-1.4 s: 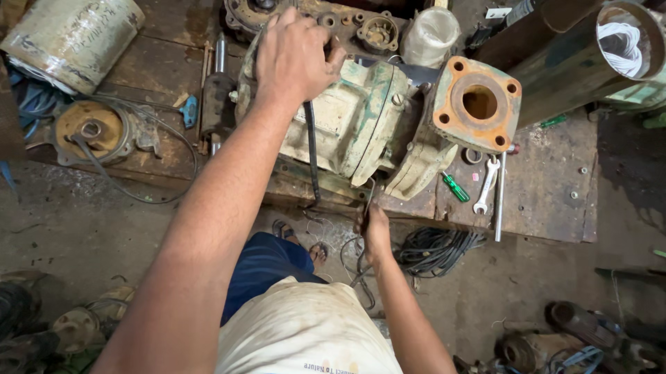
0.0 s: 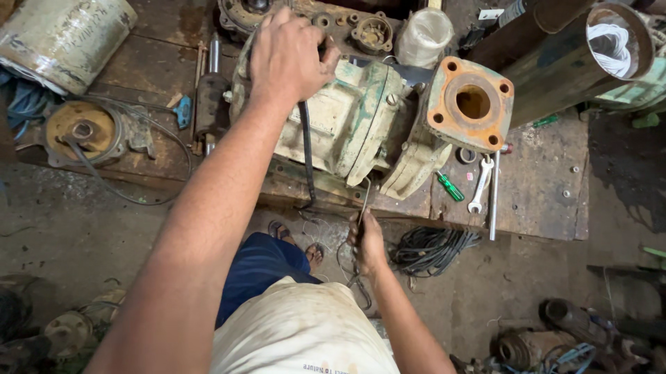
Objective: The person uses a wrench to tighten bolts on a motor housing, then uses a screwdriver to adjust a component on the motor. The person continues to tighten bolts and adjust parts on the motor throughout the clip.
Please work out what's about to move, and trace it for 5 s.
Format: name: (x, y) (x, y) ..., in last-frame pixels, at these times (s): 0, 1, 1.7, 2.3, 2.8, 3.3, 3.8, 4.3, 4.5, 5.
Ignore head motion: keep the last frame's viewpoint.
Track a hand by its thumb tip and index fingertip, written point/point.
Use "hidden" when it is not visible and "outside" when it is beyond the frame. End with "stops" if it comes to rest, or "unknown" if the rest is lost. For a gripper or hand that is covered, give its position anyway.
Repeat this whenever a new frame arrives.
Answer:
long silver ring wrench: (361, 218) (351, 230) (356, 225) (357, 226) (358, 212) (380, 220) (347, 217) (364, 212) (357, 214) (380, 219)
right hand: (367, 212)/(356, 220) (366, 215)/(358, 219) (364, 210)/(350, 215) (368, 214)/(353, 227) (361, 205)/(342, 216) (380, 205)/(375, 203) (361, 209)/(352, 212) (369, 207)/(358, 218) (363, 208)/(345, 214) (385, 196)/(374, 198)

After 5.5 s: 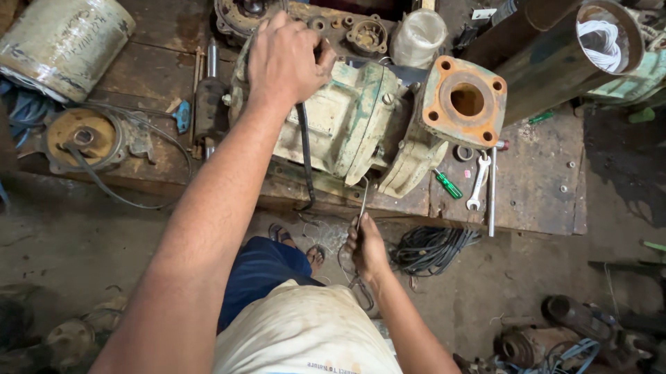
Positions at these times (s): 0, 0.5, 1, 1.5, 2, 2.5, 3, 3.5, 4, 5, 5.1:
long silver ring wrench: (359, 221) (355, 216) (363, 235) (357, 216) (351, 226) (366, 226) (359, 223) (349, 215) (359, 226) (368, 222) (367, 219)
left hand: (328, 52)/(308, 47) (330, 52)/(307, 44) (328, 50)/(309, 43) (328, 53)/(308, 45) (334, 50)/(312, 45) (331, 49)/(315, 45) (328, 53)/(310, 47) (327, 51)/(307, 47) (338, 53)/(322, 52) stops
right hand: (366, 212)/(356, 224) (355, 206)/(343, 219) (372, 217)/(363, 221) (362, 204)/(352, 212) (348, 226)/(341, 246) (373, 217)/(359, 233) (366, 212)/(355, 225) (354, 203)/(337, 216) (335, 238)/(349, 235) (362, 225)/(373, 205) (361, 227)/(376, 204)

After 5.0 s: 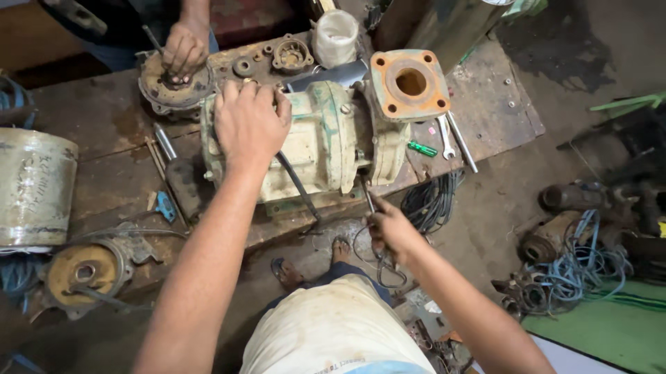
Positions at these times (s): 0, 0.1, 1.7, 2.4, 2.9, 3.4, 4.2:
long silver ring wrench: (373, 213) (370, 211) (408, 204) (370, 215) (353, 206) (364, 217) (389, 223)
left hand: (280, 95)/(267, 97) (279, 96)/(267, 97) (322, 94)/(317, 97) (286, 95)/(271, 98) (268, 95)/(256, 103) (297, 113)/(280, 104) (308, 122)/(299, 112)
right hand: (369, 218)/(369, 196) (369, 221)/(371, 195) (400, 234)/(407, 221) (365, 222)/(370, 198) (349, 217)/(357, 196) (352, 241)/(365, 225) (376, 249)/(390, 226)

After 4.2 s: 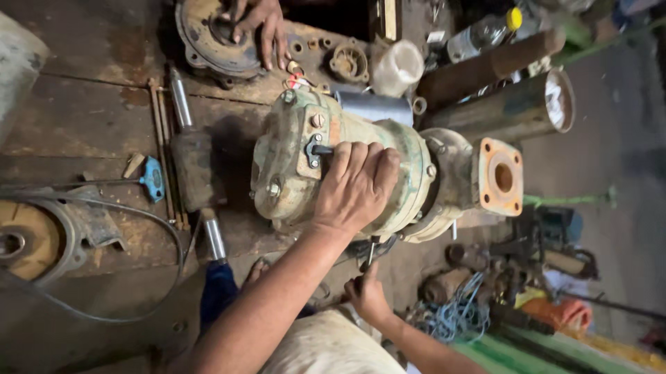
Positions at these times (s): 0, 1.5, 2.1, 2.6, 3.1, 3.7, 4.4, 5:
long silver ring wrench: (369, 260) (396, 245) (373, 222) (428, 245) (574, 121) (495, 112) (476, 104) (386, 108)
left hand: (387, 166)/(385, 153) (403, 173)/(426, 164) (394, 162)/(427, 160) (412, 151)/(435, 135) (412, 131)/(423, 114) (393, 136)/(399, 112) (393, 131)/(395, 103) (404, 129)/(396, 109)
right hand: (349, 281)/(369, 262) (406, 237)/(392, 236) (397, 197)/(384, 199) (432, 249)/(424, 260) (559, 136)/(542, 113) (488, 127)/(485, 115) (486, 97)/(487, 91) (376, 117)/(369, 100)

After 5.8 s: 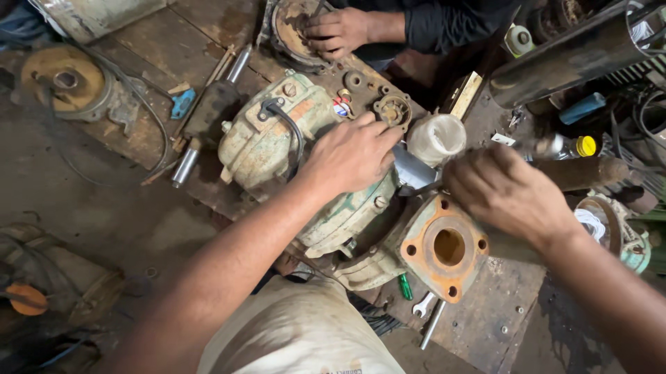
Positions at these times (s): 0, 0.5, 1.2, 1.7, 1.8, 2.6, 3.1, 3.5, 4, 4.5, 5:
long silver ring wrench: (463, 177) (480, 187) (414, 170) (468, 154) (470, 157) (482, 185) (434, 159) (442, 157) (437, 158) (468, 155) (478, 183)
left hand: (391, 156)/(394, 133) (392, 159)/(392, 139) (392, 157)/(387, 136) (396, 148)/(393, 125) (396, 149)/(394, 124) (381, 146)/(383, 119) (381, 148)/(381, 119) (390, 144)/(382, 124) (392, 140)/(380, 125) (392, 143)/(383, 122) (393, 142)/(386, 121)
right hand: (480, 178)/(449, 162) (452, 203)/(458, 171) (418, 183)/(409, 167) (470, 171)/(446, 161) (476, 173)/(447, 157) (481, 163)/(504, 179) (417, 143)/(426, 143) (440, 169)/(439, 147) (459, 155)/(438, 148) (497, 153)/(471, 142) (484, 188)/(486, 173)

